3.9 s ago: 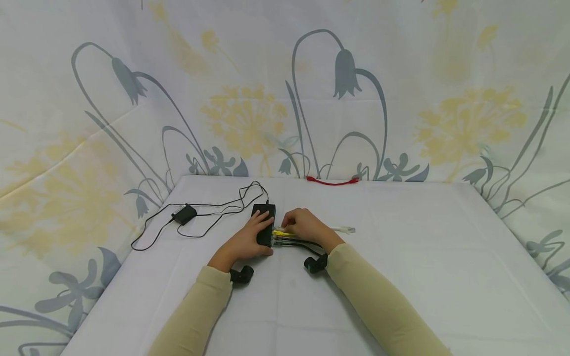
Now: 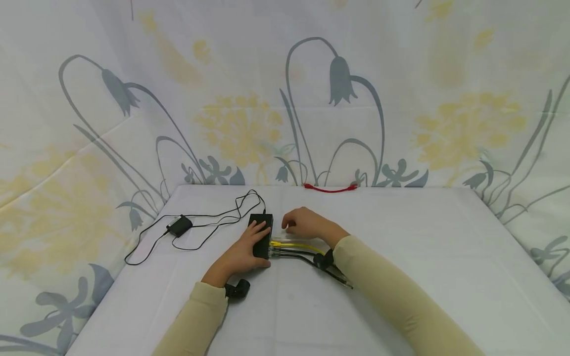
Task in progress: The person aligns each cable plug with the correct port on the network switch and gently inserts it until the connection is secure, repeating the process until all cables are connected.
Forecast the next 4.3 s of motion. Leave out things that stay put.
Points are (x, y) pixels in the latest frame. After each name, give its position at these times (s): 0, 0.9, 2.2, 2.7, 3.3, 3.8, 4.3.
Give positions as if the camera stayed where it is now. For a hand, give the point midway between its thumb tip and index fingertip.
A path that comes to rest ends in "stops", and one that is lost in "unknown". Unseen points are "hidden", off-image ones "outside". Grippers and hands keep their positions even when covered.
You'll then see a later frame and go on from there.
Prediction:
red ethernet cable: (330, 191) (330, 191) (331, 194) (331, 199) (332, 199) (331, 200) (331, 205)
right hand: (287, 229) (303, 204) (314, 197) (315, 197) (316, 199) (313, 202) (313, 209)

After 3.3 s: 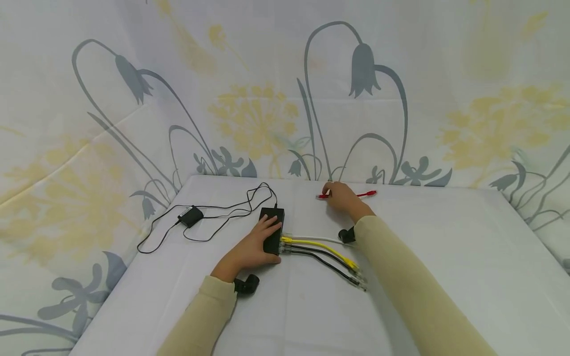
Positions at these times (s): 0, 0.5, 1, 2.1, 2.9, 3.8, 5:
red ethernet cable: (347, 197) (347, 198) (346, 203) (335, 214) (328, 219) (321, 224) (317, 228)
right hand: (329, 195) (327, 199) (327, 206) (315, 218) (307, 224) (300, 227) (295, 229)

